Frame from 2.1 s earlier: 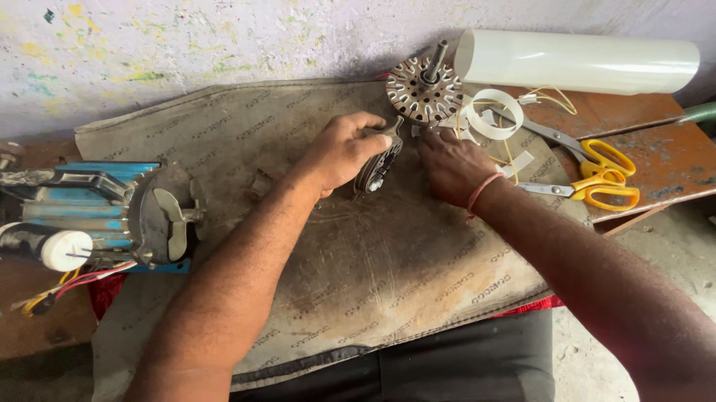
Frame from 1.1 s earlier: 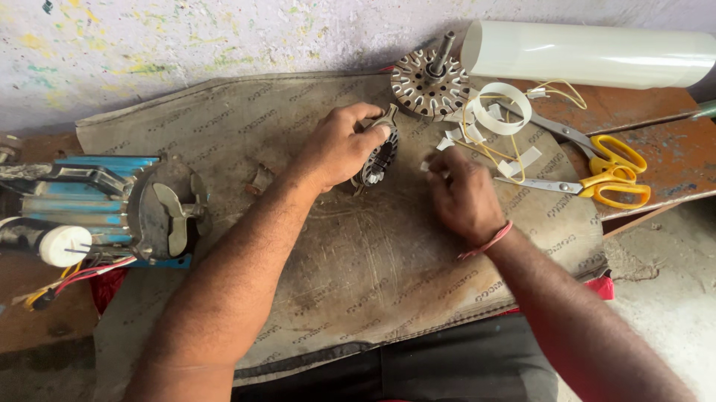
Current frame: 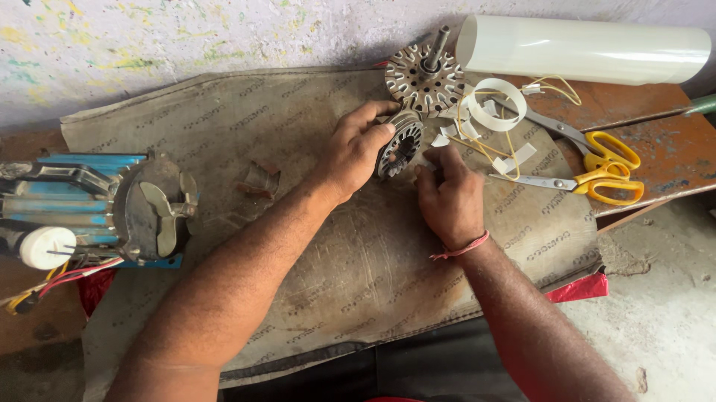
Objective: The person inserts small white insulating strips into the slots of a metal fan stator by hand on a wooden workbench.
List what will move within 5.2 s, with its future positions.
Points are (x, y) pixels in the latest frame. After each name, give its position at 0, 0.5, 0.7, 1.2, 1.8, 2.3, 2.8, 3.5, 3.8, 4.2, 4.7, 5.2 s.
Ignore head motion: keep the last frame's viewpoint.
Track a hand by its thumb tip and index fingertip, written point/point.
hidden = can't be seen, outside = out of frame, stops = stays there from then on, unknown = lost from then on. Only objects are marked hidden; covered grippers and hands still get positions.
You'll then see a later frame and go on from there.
slotted metal fan stator: (399, 146) (401, 147) (401, 148) (402, 148) (404, 147) (398, 143) (397, 143) (405, 148) (406, 147) (422, 147) stops
small white insulating strip: (425, 163) (413, 167) (411, 165) hidden hidden (419, 161) (413, 161) (409, 164) hidden hidden hidden hidden
left hand: (390, 126)/(403, 111) (392, 128)/(405, 112) (395, 132)/(406, 114) (396, 133)/(406, 116) (398, 133)/(408, 116) (392, 123)/(402, 109) (390, 125)/(402, 110) (400, 131)/(413, 117) (402, 132)/(414, 116) (417, 142)/(421, 124) (420, 144)/(414, 142) (419, 145)/(419, 142)
right hand: (420, 166)/(427, 156) (415, 168)/(423, 163) (415, 167)/(420, 162) (411, 177)/(413, 165) (412, 177)/(424, 172) (427, 174)/(434, 165) (422, 170)/(428, 166) (420, 166)/(436, 158) (419, 161)/(436, 141) (427, 152)/(440, 112) (427, 170)/(452, 116) (424, 173)/(452, 116)

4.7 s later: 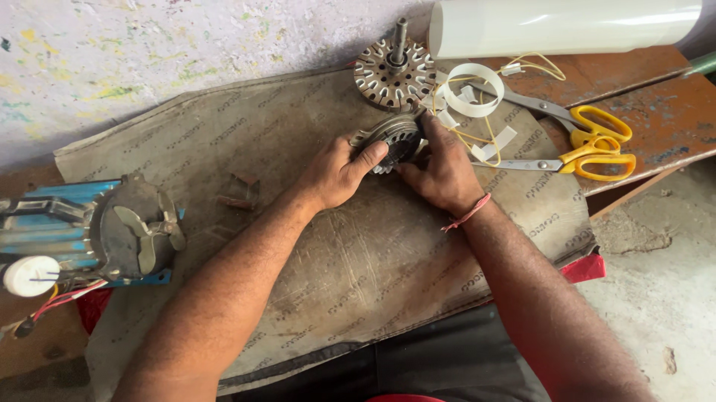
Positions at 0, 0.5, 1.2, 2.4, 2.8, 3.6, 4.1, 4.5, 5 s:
slotted metal fan stator: (394, 142) (393, 141) (388, 140) (393, 143) (387, 142) (355, 141) (352, 143) stops
small white insulating strip: hidden hidden hidden hidden hidden hidden hidden (420, 150) (399, 177)
left hand: (384, 145)/(384, 142) (384, 145)/(389, 142) (376, 138)/(384, 146) (382, 142)/(386, 140) (377, 141)/(376, 119) (355, 131)/(360, 122) (344, 122)/(352, 129) (338, 112)/(340, 126) (336, 114)/(339, 124)
right hand: (401, 168)/(418, 112) (399, 172)/(419, 112) (423, 161)/(426, 134) (408, 193)/(394, 173) (461, 147)/(460, 139) (458, 116)/(446, 106) (452, 126)/(435, 124) (427, 144)/(421, 133) (418, 170)/(415, 157)

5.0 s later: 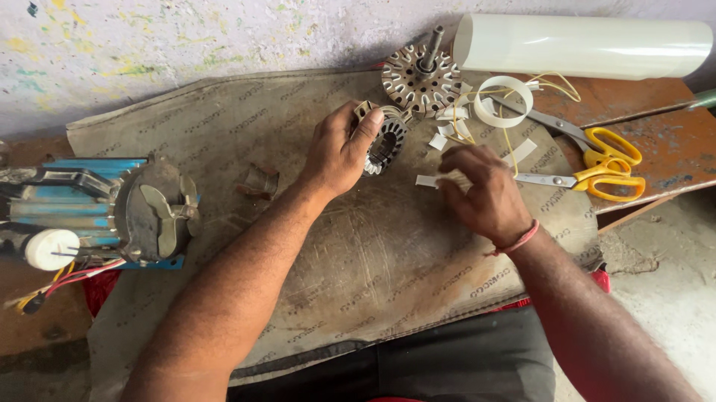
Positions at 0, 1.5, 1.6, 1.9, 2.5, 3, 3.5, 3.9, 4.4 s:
slotted metal fan stator: (381, 141) (383, 151) (383, 151) (385, 150) stops
small white insulating strip: (428, 181) hidden (470, 222) (408, 174) (397, 171) hidden hidden hidden hidden
left hand: (377, 112)/(375, 122) (364, 111)/(375, 125) (363, 113)/(376, 127) (363, 111)/(375, 130) (371, 113)/(381, 131) stops
right hand: (448, 175)/(447, 162) (488, 234)/(482, 197) (478, 212)/(476, 177) (406, 185)/(413, 167) (400, 176)/(405, 171) (401, 176)/(404, 173) (403, 176)/(402, 172) (398, 180)/(401, 177) (395, 184)/(405, 179)

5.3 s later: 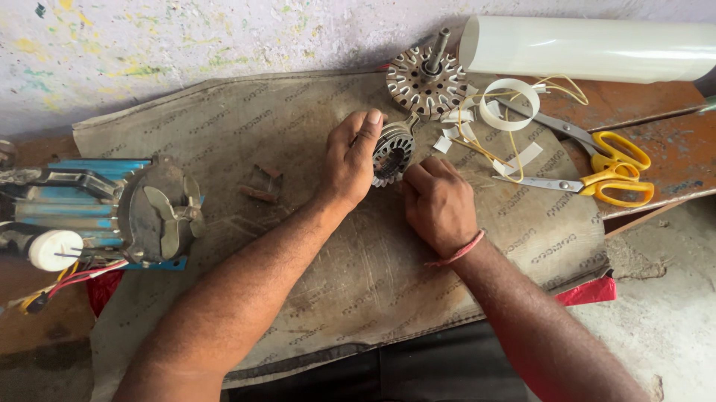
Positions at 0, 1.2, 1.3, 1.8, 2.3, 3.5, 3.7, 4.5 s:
left hand: (372, 115)/(386, 126) (399, 129)/(393, 120) (398, 129)/(393, 120) (400, 131)/(393, 124) (400, 134)/(395, 119) (403, 127)/(388, 129) (403, 124)/(398, 119) (407, 140)/(402, 119)
right hand: (405, 182)/(411, 183) (413, 182)/(417, 156) (415, 181)/(418, 168) (418, 183)/(416, 174) (426, 181)/(425, 173) (480, 150)/(476, 146) (496, 153)/(493, 146) (509, 137)/(505, 126)

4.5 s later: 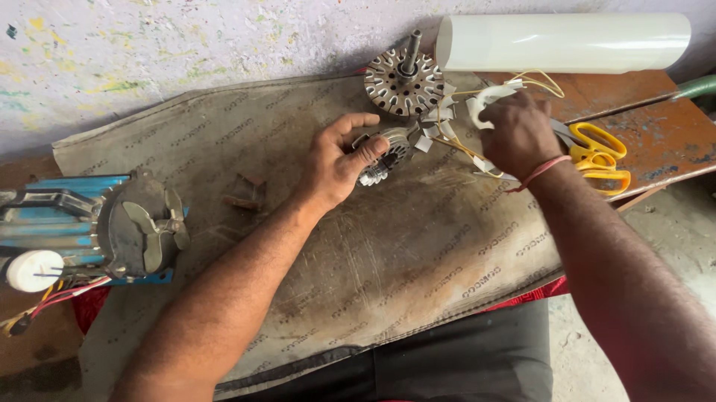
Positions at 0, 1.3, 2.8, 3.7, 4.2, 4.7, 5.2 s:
slotted metal fan stator: (381, 155) (373, 154) (373, 153) (371, 154) (359, 155) (371, 151) (374, 153)
small white insulating strip: hidden hidden hidden (436, 193) (429, 184) (398, 173) (390, 169)
white plastic film ring: (493, 105) (517, 117) stops
left hand: (383, 143)/(378, 121) (367, 144)/(375, 116) (368, 145)/(374, 115) (365, 140)/(372, 115) (360, 133)/(366, 122) (358, 129)/(365, 118) (365, 135)/(372, 122)
right hand: (486, 134)/(481, 123) (463, 108)/(453, 101) (444, 97)/(439, 87) (448, 183)/(448, 178) (436, 193)/(444, 194) (398, 184)/(404, 157) (391, 177)/(397, 170)

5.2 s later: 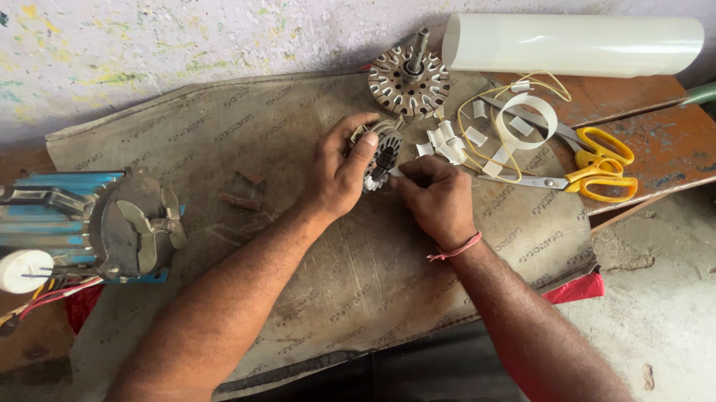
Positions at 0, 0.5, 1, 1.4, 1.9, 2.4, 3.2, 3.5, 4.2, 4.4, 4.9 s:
left hand: (371, 137)/(378, 123) (377, 142)/(380, 125) (375, 140)/(381, 121) (372, 140)/(380, 121) (371, 139)/(379, 122) (371, 139)/(380, 120) (378, 142)/(374, 116) (378, 141)/(371, 105) (379, 136)/(380, 104) (377, 137)/(381, 106) (375, 134)/(366, 136)
right hand: (395, 180)/(402, 173) (397, 181)/(399, 176) (393, 189)/(402, 181) (389, 190)/(406, 183) (403, 184)/(406, 180) (394, 182)/(399, 173) (396, 176)/(413, 170) (396, 179)/(412, 173) (406, 189)/(396, 178) (405, 190)/(396, 177) (489, 134)/(495, 131)

